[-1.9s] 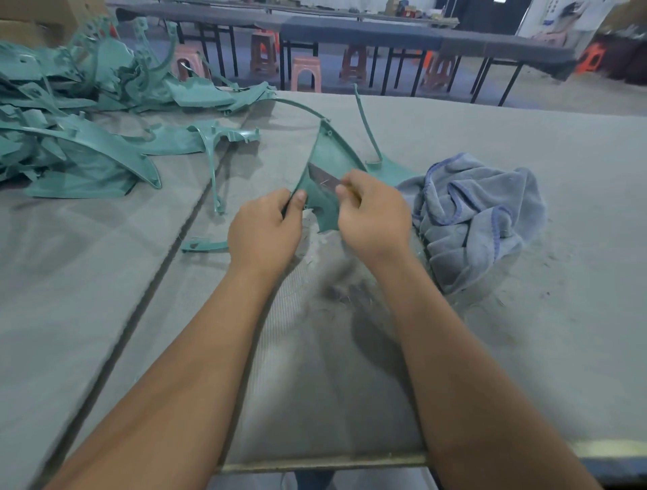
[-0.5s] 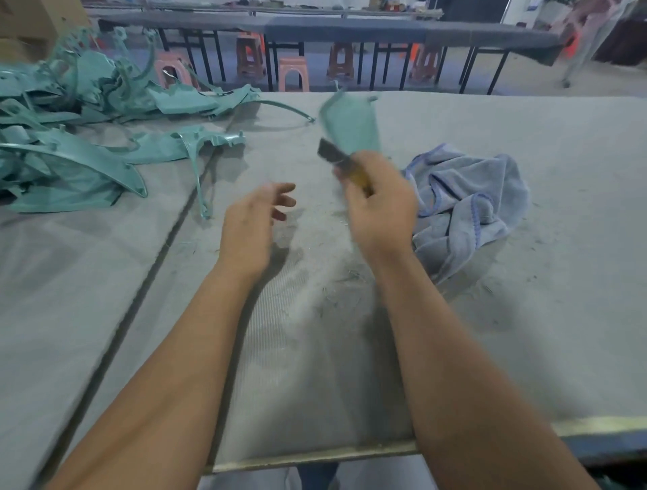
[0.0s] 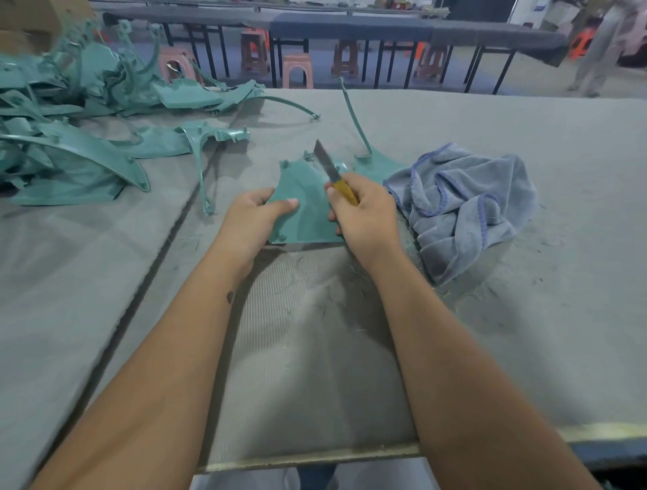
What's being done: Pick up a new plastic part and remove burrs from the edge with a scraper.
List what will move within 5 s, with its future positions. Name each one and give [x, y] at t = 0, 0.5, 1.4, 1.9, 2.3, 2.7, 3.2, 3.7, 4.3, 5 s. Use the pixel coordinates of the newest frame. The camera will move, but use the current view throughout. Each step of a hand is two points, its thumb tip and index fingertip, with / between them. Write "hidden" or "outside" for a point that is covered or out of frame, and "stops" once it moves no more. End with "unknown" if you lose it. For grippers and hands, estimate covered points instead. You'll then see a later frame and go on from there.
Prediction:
green plastic panel with long curved arm: [305, 204] [280, 173] [275, 164] [273, 164] [276, 178] [275, 175] [274, 177] [280, 184] [278, 186] [275, 189]
yellow-handled scraper: [337, 179] [332, 176] [274, 224] [286, 227] [325, 190] [303, 213] [309, 213] [360, 185] [342, 192] [314, 208]
left hand: [294, 200]/[301, 197] [268, 185]/[274, 179] [266, 188]/[275, 180] [268, 195]/[274, 187] [270, 200]/[274, 185] [270, 199]/[274, 184] [269, 203]/[274, 185] [265, 206]/[272, 189] [265, 207]/[267, 183] [263, 208]/[265, 182]
right hand: [330, 187]/[328, 199] [327, 183]/[325, 187] [285, 219]/[288, 236] [294, 212]/[295, 227] [332, 185]/[327, 198] [308, 200]/[308, 219] [316, 196]/[315, 210] [373, 166]/[339, 179] [346, 187]/[342, 199] [316, 206]/[313, 218]

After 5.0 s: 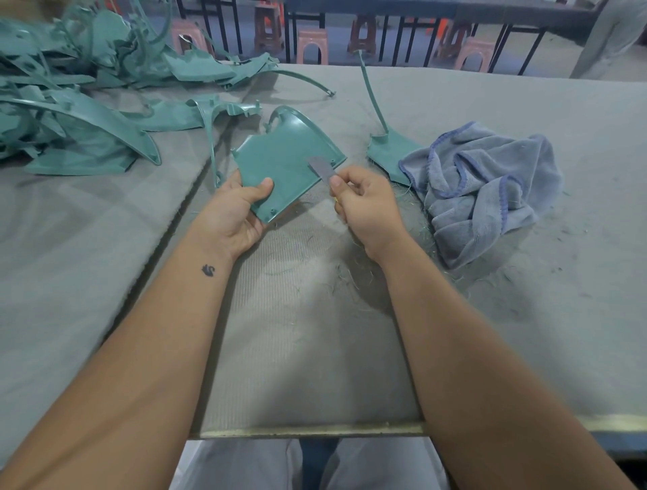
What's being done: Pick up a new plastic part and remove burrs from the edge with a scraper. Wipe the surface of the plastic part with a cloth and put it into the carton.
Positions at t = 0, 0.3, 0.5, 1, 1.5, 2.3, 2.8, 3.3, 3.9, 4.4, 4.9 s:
green plastic panel with long curved arm: [286, 164] [278, 156] [278, 153] [277, 146] [280, 148] [283, 153] [282, 149] [292, 154] [310, 130] [304, 161] [312, 176]
yellow-handled scraper: [329, 176] [339, 171] [303, 200] [311, 184] [329, 237] stops
blue-grey cloth: [483, 189] [483, 189] [483, 189] [483, 189] [514, 183] [460, 183] [449, 189] [454, 188] [429, 202] [426, 196] [421, 186]
left hand: [274, 184]/[276, 156] [270, 178]/[267, 152] [269, 177]/[268, 154] [269, 170]/[265, 147] [270, 169]/[263, 145] [273, 172]/[269, 148] [271, 168]/[265, 148] [278, 172]/[276, 147] [311, 199]/[311, 144] [310, 201]/[314, 141] [307, 193]/[309, 133]
right hand: [328, 183]/[324, 195] [341, 174]/[340, 187] [310, 200]/[313, 213] [318, 189]/[318, 204] [431, 128]/[420, 116] [369, 136]/[379, 104] [408, 183]/[401, 155] [402, 131]/[401, 147] [301, 168]/[296, 153] [320, 122]/[314, 119] [310, 111]/[302, 116]

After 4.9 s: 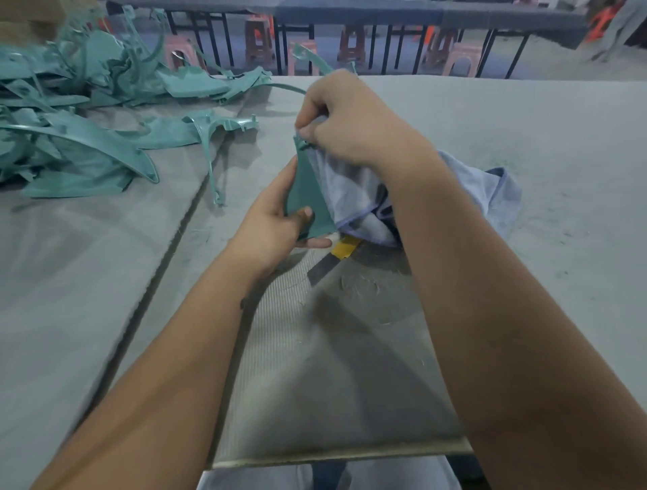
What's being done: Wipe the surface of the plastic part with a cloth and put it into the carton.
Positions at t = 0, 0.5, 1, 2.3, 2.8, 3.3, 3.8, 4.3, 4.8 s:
green plastic panel with long curved arm: [313, 190] [320, 150] [294, 162] [283, 157] [298, 169] [314, 139] [267, 133] [279, 145] [294, 159]
blue-grey cloth: [425, 197] [426, 212] [430, 212] [436, 213] [446, 209] [447, 209] [433, 211] [443, 211] [452, 206]
left hand: [309, 207]/[309, 147] [292, 223]/[302, 172] [257, 167]/[289, 159] [257, 164]/[274, 153] [261, 158]/[278, 149] [257, 145]/[285, 147] [296, 167]/[300, 159] [299, 171]/[303, 158] [310, 186]/[311, 166]
right hand: [309, 126]/[301, 132] [289, 193]/[269, 184] [292, 213]/[270, 215] [311, 186]/[311, 193] [362, 147]/[363, 143] [373, 146]/[382, 164] [315, 164]/[324, 168] [355, 130]/[356, 177] [392, 129]/[375, 165]

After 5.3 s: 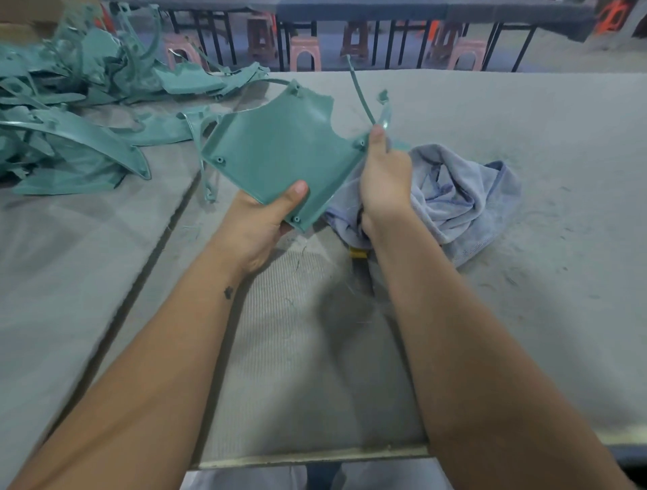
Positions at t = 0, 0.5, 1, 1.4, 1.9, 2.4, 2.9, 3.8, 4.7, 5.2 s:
green plastic panel with long curved arm: [280, 155] [279, 178] [269, 147] [312, 177] [269, 135] [273, 127] [291, 192] [265, 167] [244, 182] [251, 193]
blue-grey cloth: [445, 202] [455, 195] [429, 203] [436, 203] [426, 202] [415, 201] [427, 203] [410, 207] [419, 208] [420, 208]
left hand: [303, 185]/[300, 161] [288, 221]/[300, 187] [294, 177]/[292, 157] [301, 174]/[250, 117] [244, 119]/[243, 101] [222, 133]/[248, 110] [270, 151]/[282, 148] [237, 149]/[254, 134] [186, 160]/[205, 125] [203, 156]/[223, 141]
right hand: [375, 123]/[359, 156] [419, 130]/[397, 157] [344, 128]/[324, 149] [362, 144]/[369, 176] [328, 151]/[328, 146] [257, 161]/[254, 159] [330, 140]/[324, 126] [267, 186]/[280, 194] [288, 178]/[289, 181] [293, 183]/[299, 193]

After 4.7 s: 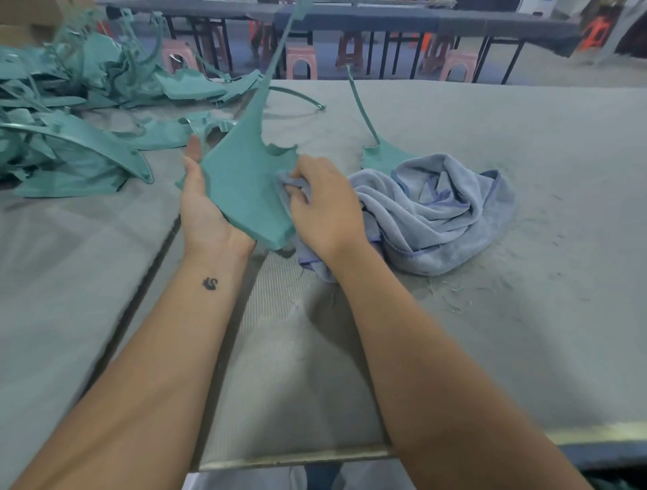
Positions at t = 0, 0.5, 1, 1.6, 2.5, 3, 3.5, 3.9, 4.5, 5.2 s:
green plastic panel with long curved arm: [250, 187] [255, 198] [324, 178] [279, 148] [262, 159] [250, 145] [249, 139] [257, 163] [245, 163] [252, 166]
blue-grey cloth: [420, 214] [420, 214] [429, 207] [423, 212] [413, 208] [407, 207] [409, 215] [406, 212] [423, 200] [412, 207]
left hand: [193, 164]/[213, 132] [210, 161]/[229, 147] [316, 214]/[330, 148] [279, 165]/[272, 154] [263, 184]/[264, 153] [253, 178]/[254, 148] [261, 171]/[257, 141] [251, 193]/[264, 164] [236, 187]/[251, 154] [243, 190]/[254, 153]
right hand: [293, 184]/[294, 186] [297, 188]/[304, 198] [368, 139]/[344, 153] [329, 160]/[326, 169] unknown

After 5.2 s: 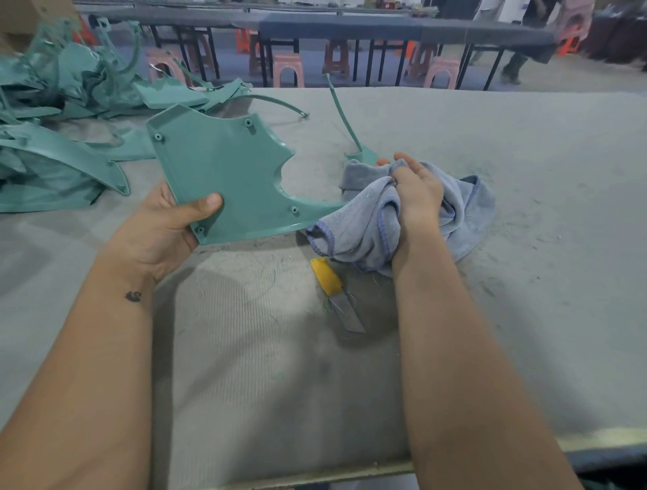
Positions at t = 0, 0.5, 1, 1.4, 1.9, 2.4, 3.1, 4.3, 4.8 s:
green plastic panel with long curved arm: [227, 177] [234, 166] [236, 151] [286, 152] [277, 149] [224, 141] [246, 172] outside outside
blue-grey cloth: [394, 214] [390, 215] [384, 216] [395, 220] [382, 218] [388, 221] [402, 219] [503, 246] [503, 246]
left hand: [219, 202]/[228, 163] [228, 189]/[236, 164] [264, 180]/[273, 176] [255, 169]/[205, 164] [269, 194]/[272, 204] [233, 159]/[267, 156] [251, 187]/[262, 175] outside outside

